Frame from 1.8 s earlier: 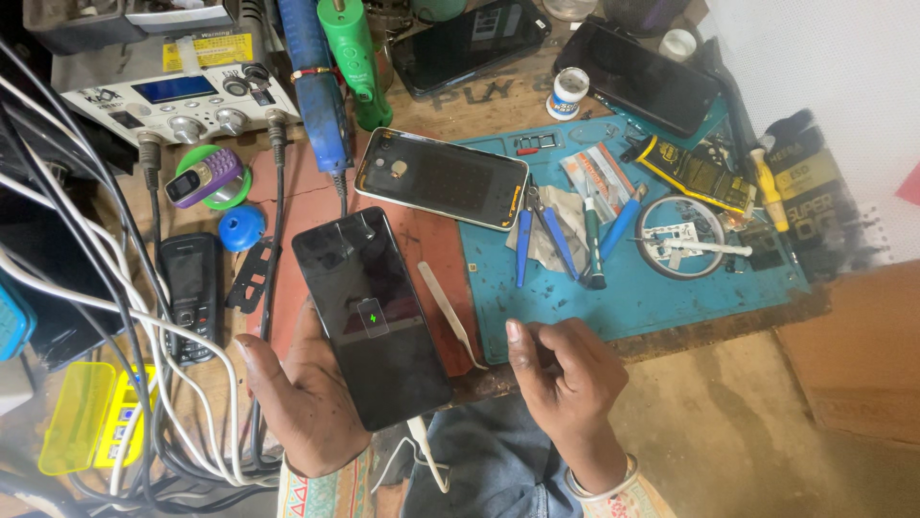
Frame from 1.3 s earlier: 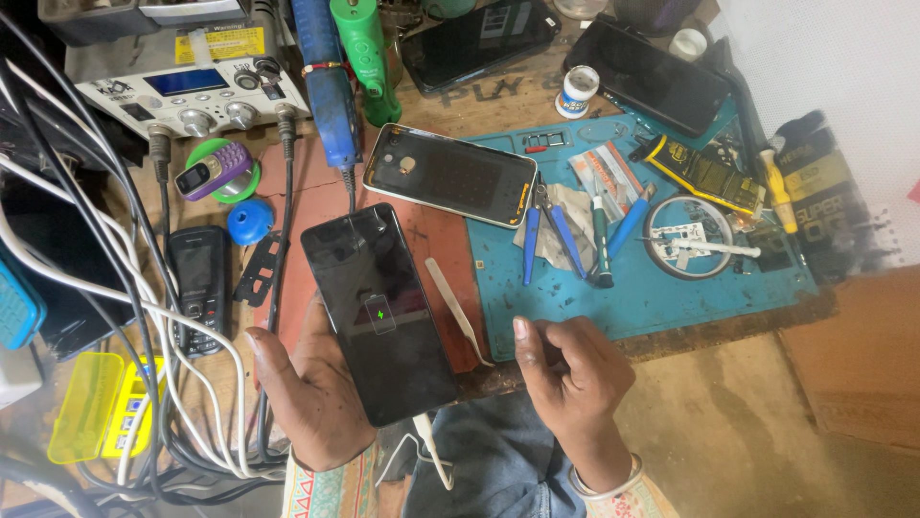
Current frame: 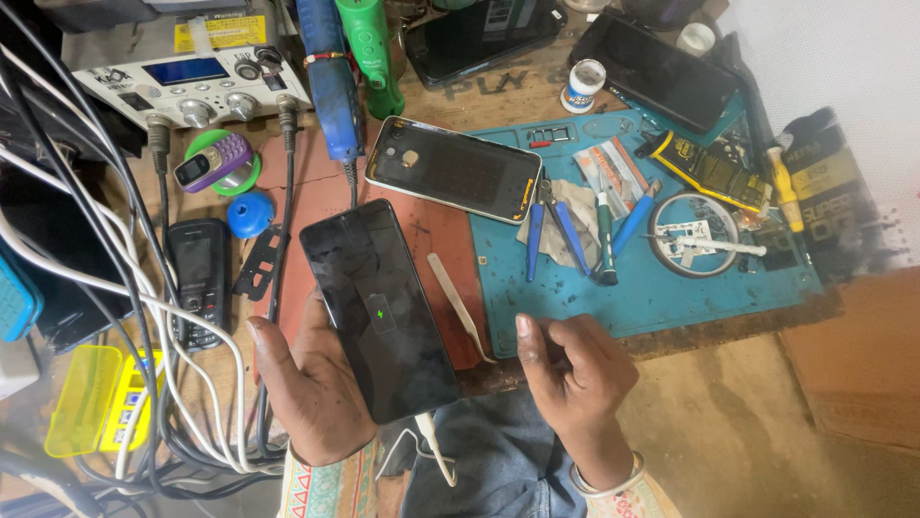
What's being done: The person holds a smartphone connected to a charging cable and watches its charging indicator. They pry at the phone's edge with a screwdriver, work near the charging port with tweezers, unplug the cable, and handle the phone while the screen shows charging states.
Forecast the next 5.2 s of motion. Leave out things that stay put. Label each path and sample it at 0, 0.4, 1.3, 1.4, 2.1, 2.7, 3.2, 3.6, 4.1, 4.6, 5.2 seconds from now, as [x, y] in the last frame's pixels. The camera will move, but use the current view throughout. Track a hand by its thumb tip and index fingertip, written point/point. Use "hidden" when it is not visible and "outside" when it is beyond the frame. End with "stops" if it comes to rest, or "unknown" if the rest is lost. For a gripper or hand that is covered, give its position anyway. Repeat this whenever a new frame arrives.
black smartphone: [378, 311] [378, 312] [379, 310] [379, 311] [358, 319] [387, 309] [423, 321] [404, 320] [328, 351] [385, 312] [415, 293]
white charging cable: [437, 453] [437, 454] [436, 452] [437, 451] [411, 474] [427, 458] [458, 472] [453, 467] [370, 502] [449, 447] [463, 442]
metal tweezers: [459, 307] [459, 307] [459, 307] [459, 307] [466, 312] [477, 316] [498, 306] [626, 300] [712, 229] stops
blue-handled cutting pliers: [551, 224] [551, 224] [551, 224] [551, 224] [551, 224] [551, 224] [551, 224] [551, 224] [551, 224] [566, 225] [574, 219]
green screwdriver: [605, 235] [605, 235] [605, 235] [605, 235] [605, 235] [605, 235] [605, 235] [605, 235] [605, 235] [628, 229] [636, 228]
blue-handled brush: [634, 220] [634, 220] [634, 220] [634, 220] [634, 220] [634, 220] [634, 220] [634, 220] [634, 220] [648, 208] [642, 201]
left hand: [247, 324]/[347, 267] [245, 325]/[348, 265] [245, 323]/[348, 264] [245, 324]/[349, 263] [277, 308]/[350, 273] [289, 300]/[358, 259] [323, 321]/[385, 270] [296, 326]/[368, 271] [253, 371]/[376, 275] [325, 316]/[384, 260] [356, 304]/[392, 269]
right hand: [524, 319]/[539, 333] [524, 319]/[537, 331] [507, 324]/[527, 331] [485, 339]/[515, 329] [479, 327]/[501, 336] [482, 328]/[506, 337] [529, 338]/[551, 342] [656, 332]/[664, 337] [663, 327]/[695, 297] [543, 362]/[603, 265] [530, 382]/[545, 330]

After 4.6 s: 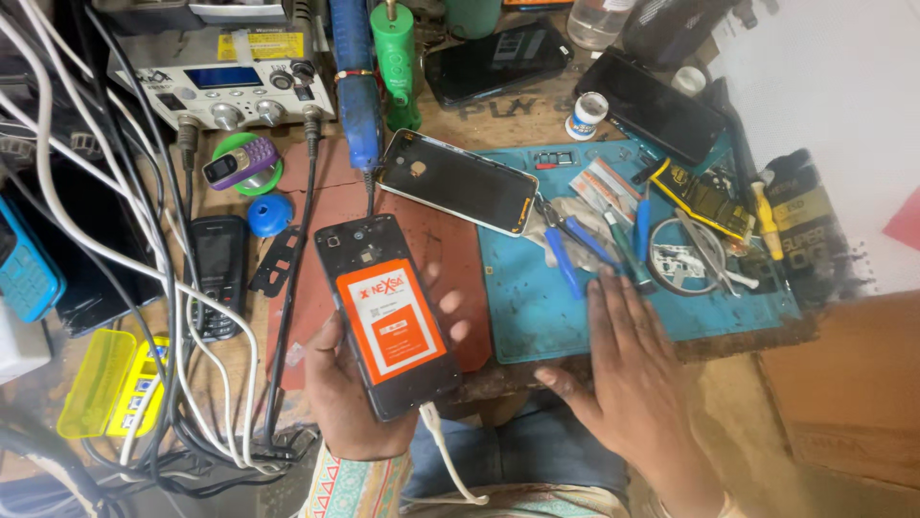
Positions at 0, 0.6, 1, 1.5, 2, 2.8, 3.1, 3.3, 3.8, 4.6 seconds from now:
black smartphone: [388, 317] [417, 301] [406, 295] [390, 291] [404, 301] [416, 298] [419, 292] [421, 298] [435, 289] [385, 277]
white charging cable: [444, 452] [457, 449] [459, 435] [446, 432] [489, 441] [453, 440] [425, 460] [418, 451] [404, 431] [367, 444]
phone back cover: [457, 183] [457, 183] [457, 183] [462, 179] [466, 270] [454, 308] [368, 264] [372, 264] [396, 263] [327, 249]
left hand: [331, 317]/[390, 267] [360, 308]/[396, 277] [323, 309]/[396, 269] [324, 309]/[398, 267] [343, 316]/[381, 267] [410, 291]/[374, 238] [462, 306]/[359, 254] [449, 306]/[348, 259] [405, 286]/[361, 257] [335, 293]/[319, 240]
right hand: [538, 373]/[598, 282] [525, 391]/[542, 341] [546, 287]/[559, 263] [507, 232]/[509, 220] [495, 348]/[484, 319] [496, 316]/[495, 283] [496, 345]/[491, 297] [495, 355]/[495, 299] [478, 369]/[497, 306] [465, 352]/[470, 297]

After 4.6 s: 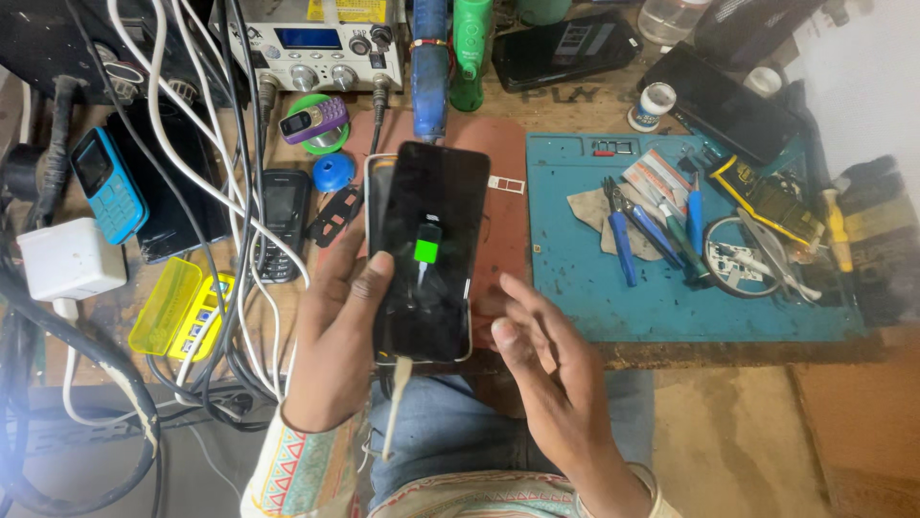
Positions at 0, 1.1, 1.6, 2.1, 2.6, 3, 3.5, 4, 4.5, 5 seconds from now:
black smartphone: [428, 252] [378, 250] [426, 310] [436, 331] [442, 330] [447, 323] stops
white charging cable: [394, 410] [431, 404] [488, 449] [470, 464] [455, 465] stops
phone back cover: [378, 216] [486, 234] [482, 221] stops
left hand: [381, 259]/[369, 210] [442, 286]/[368, 222] [416, 257]/[425, 232] [446, 278]/[457, 261] [460, 273]/[470, 266] [468, 268]/[477, 268] [470, 269]/[477, 267] [471, 269]/[480, 268] stops
right hand: [499, 334]/[509, 282] [528, 276]/[544, 227] [483, 359]/[483, 315] [510, 337]/[495, 323] [504, 317]/[491, 321] stops

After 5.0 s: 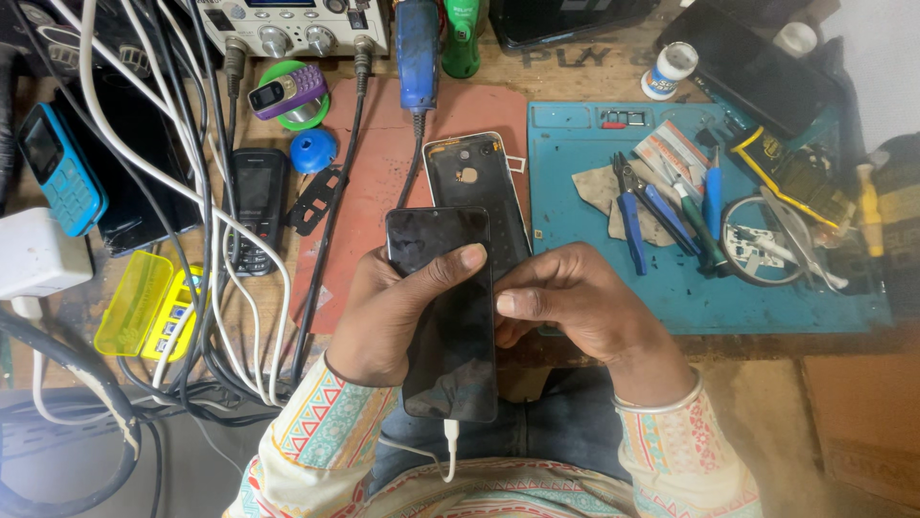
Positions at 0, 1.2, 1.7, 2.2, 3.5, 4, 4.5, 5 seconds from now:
black smartphone: [446, 314] [399, 330] [398, 332] [392, 320] [409, 329] stops
left hand: [470, 256]/[478, 261] [410, 268]/[412, 259] [409, 270]/[411, 259] [404, 272]/[403, 261] [423, 270]/[427, 270] stops
right hand: [508, 299]/[495, 302] [459, 312]/[442, 313] [456, 312]/[440, 313] [451, 311]/[438, 313] [470, 311]/[456, 314] stops

